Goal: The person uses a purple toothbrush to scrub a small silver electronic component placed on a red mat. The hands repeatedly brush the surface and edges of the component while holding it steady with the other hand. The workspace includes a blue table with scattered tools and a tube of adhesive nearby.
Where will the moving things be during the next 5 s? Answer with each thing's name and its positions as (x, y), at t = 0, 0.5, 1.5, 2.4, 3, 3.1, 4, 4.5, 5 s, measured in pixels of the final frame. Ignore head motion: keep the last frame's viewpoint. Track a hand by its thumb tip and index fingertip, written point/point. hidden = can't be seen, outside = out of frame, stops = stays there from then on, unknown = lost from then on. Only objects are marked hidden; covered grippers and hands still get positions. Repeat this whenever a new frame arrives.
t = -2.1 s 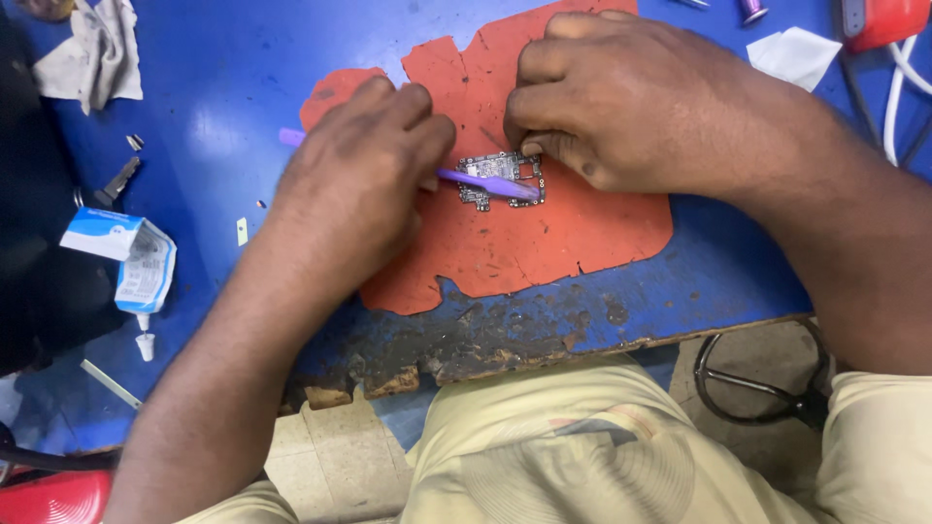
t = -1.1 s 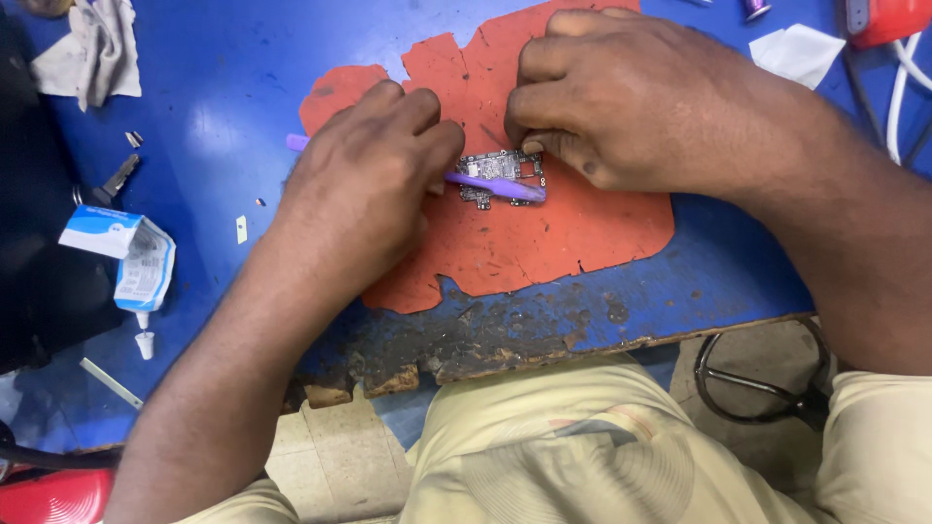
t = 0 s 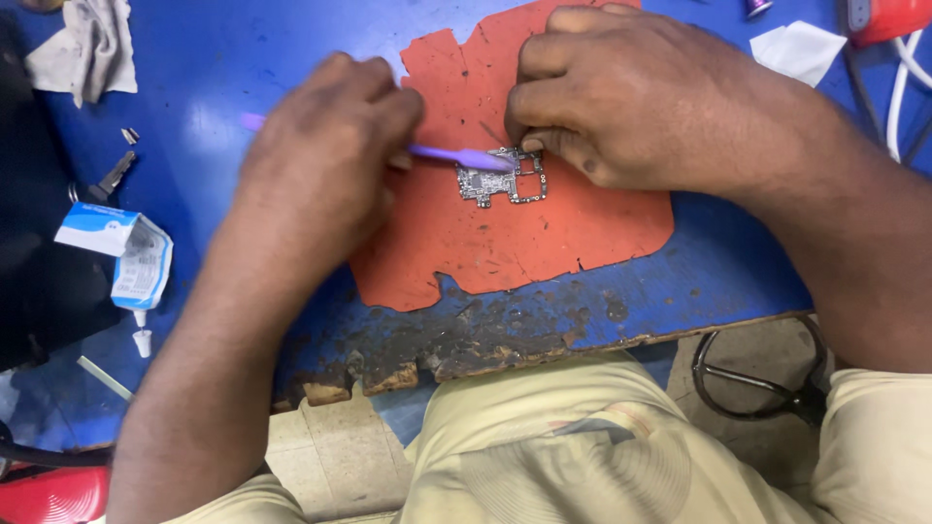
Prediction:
purple toothbrush: (419, 150) (442, 176) (448, 171) (422, 154) (406, 146) (429, 152) (420, 154) (450, 175) (421, 163)
left hand: (389, 150)/(396, 138) (401, 178)/(416, 170) (411, 168)/(427, 159) (387, 149)/(392, 141) (368, 150)/(374, 134) (394, 153)/(399, 141) (388, 158)/(387, 151) (409, 182)/(421, 174) (394, 159)/(394, 148)
right hand: (550, 153)/(523, 138) (557, 154)/(535, 138) (551, 150)/(527, 133) (560, 154)/(532, 141) (560, 157)/(534, 144) (561, 153)/(532, 141) (558, 151)/(535, 135) (561, 149)/(534, 136) (572, 155)/(540, 141)

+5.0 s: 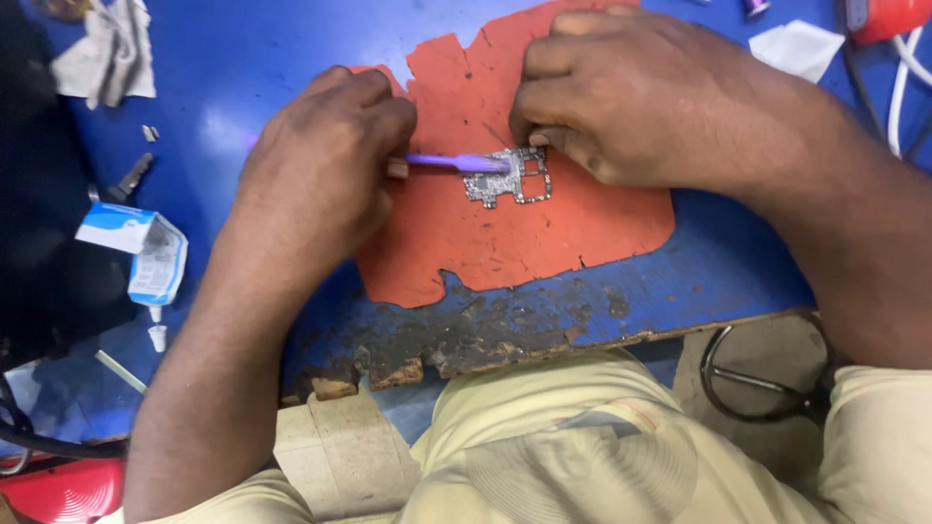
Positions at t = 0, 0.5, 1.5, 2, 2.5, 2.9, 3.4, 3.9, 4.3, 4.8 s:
purple toothbrush: (418, 159) (425, 173) (418, 157) (449, 182) (415, 161) (416, 161) (441, 165) (431, 165) (415, 155) (461, 175)
left hand: (392, 155)/(391, 144) (386, 171)/(400, 160) (387, 153)/(395, 146) (419, 176)/(427, 172) (381, 154)/(393, 142) (383, 154)/(390, 147) (406, 164)/(420, 158) (394, 164)/(407, 152) (381, 152)/(388, 144) (431, 171)/(439, 164)
right hand: (567, 149)/(535, 135) (553, 146)/(527, 137) (556, 143)/(527, 135) (555, 141)/(526, 123) (550, 140)/(519, 128) (548, 138)/(521, 123) (558, 138)/(525, 120) (559, 139)/(526, 121) (563, 137)/(524, 126) (568, 144)/(532, 121)

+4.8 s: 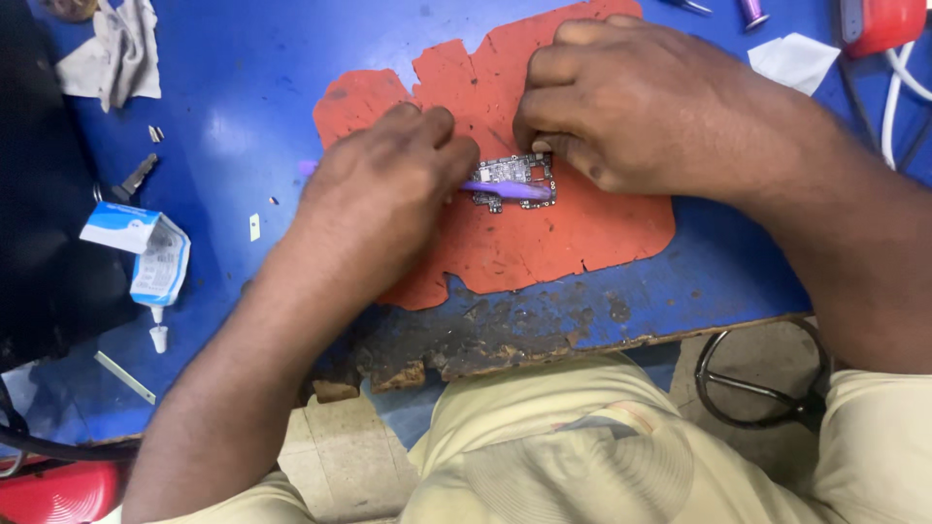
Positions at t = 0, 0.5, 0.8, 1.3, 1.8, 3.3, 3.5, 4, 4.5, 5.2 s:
purple toothbrush: (469, 186) (438, 170) (446, 178) (478, 184) (440, 179) (432, 218) (433, 184) (476, 93) (532, 149) (523, 145)
left hand: (440, 182)/(448, 175) (405, 162)/(411, 161) (412, 176)/(420, 172) (441, 189)/(454, 179) (401, 181)/(414, 170) (453, 219)/(450, 201) (468, 200)/(452, 184) (491, 195)/(476, 88) (504, 227)/(496, 154) (499, 222)/(471, 162)
right hand: (573, 158)/(538, 136) (567, 157)/(539, 146) (569, 162)/(544, 147) (560, 166)/(541, 153) (564, 159)/(540, 150) (494, 217)/(459, 155) (480, 199)/(463, 175) (535, 112)/(515, 99) (575, 152)/(558, 136) (573, 147)/(563, 129)

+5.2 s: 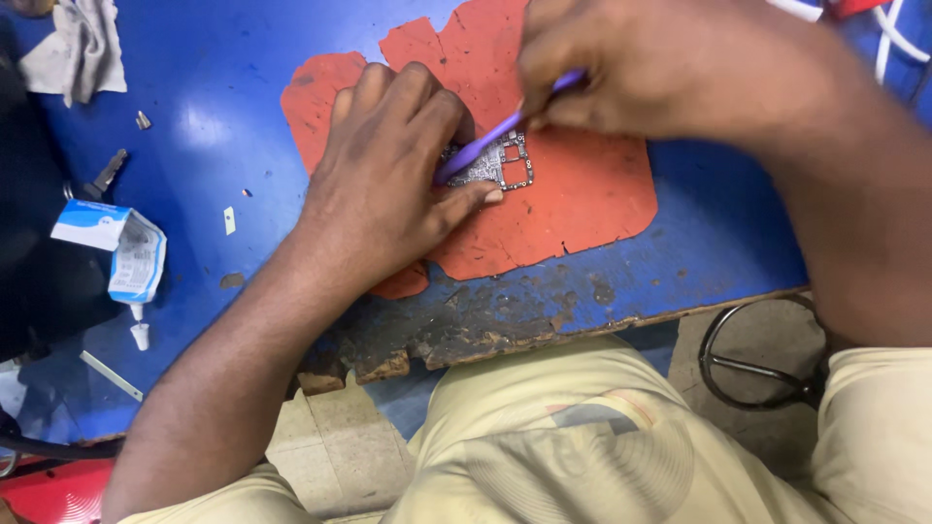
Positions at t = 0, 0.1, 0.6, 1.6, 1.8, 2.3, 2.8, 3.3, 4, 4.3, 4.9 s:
purple toothbrush: (514, 121) (512, 132) (552, 100) (566, 93) (531, 124) (558, 98) (541, 118) (544, 110) (530, 133) (534, 130) (573, 102)
left hand: (492, 204)/(459, 141) (490, 202)/(460, 139) (477, 208)/(463, 135) (482, 212)/(451, 144) (480, 214)/(449, 143) (479, 211)/(451, 145) (480, 211)/(446, 143) (482, 209)/(452, 142) (481, 215)/(448, 151) stops
right hand: (567, 122)/(556, 102) (574, 122)/(560, 105) (583, 103)/(573, 91) (597, 104)/(584, 92) (588, 123)/(572, 108) (597, 110)/(582, 94) (592, 118)/(578, 94) (589, 125)/(572, 108) (586, 143)/(571, 120) (578, 147)/(565, 124) (593, 122)/(583, 101)

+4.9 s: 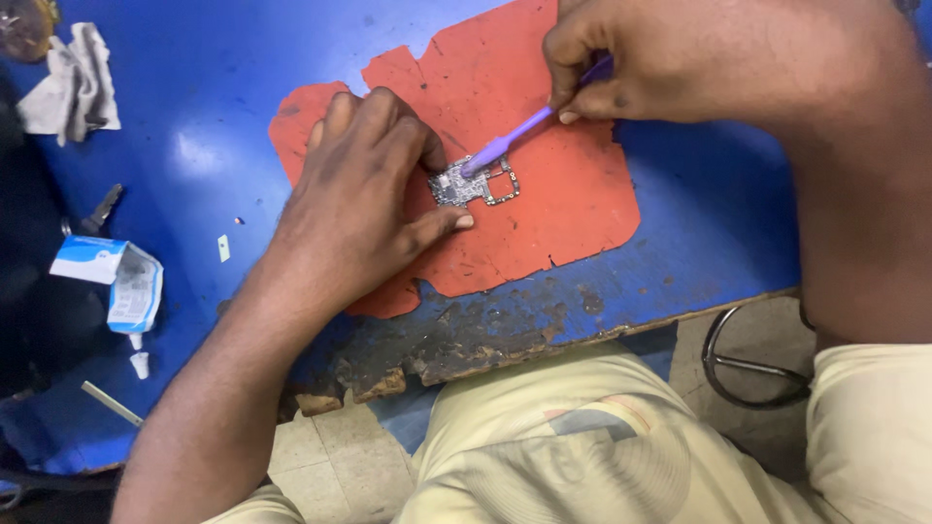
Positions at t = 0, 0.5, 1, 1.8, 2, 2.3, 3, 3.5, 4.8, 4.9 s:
purple toothbrush: (545, 114) (501, 155) (540, 125) (530, 129) (544, 118) (526, 132) (532, 132) (527, 120) (556, 109) (540, 109)
right hand: (566, 132)/(555, 112) (554, 161)/(542, 143) (571, 135)/(562, 119) (565, 143)/(552, 126) (574, 126)/(566, 112) (568, 132)/(558, 115) (578, 137)/(570, 117) (570, 134)/(552, 118) (586, 116)/(571, 100) (583, 120)/(565, 102)

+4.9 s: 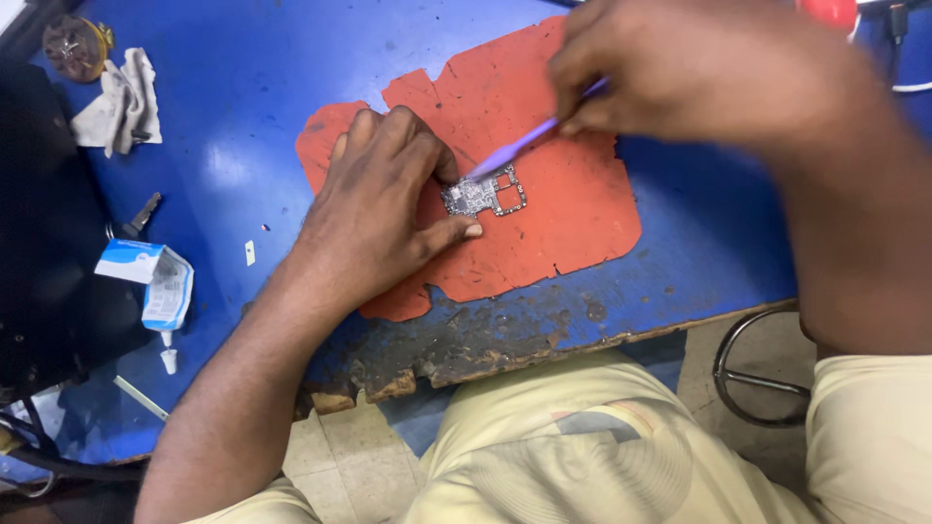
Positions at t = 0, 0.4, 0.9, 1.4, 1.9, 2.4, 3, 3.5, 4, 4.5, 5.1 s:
purple toothbrush: (548, 127) (523, 153) (533, 152) (545, 144) (523, 167) (554, 139) (557, 135) (512, 170) (553, 146) (530, 176) (531, 169)
right hand: (587, 137)/(571, 120) (567, 163)/(552, 146) (571, 157)/(553, 143) (576, 160)/(571, 138) (578, 171)/(564, 154) (586, 151)/(572, 137) (586, 141)/(576, 136) (566, 173)/(548, 157) (580, 154)/(569, 139) (581, 181)/(574, 165) (570, 181)/(557, 164)

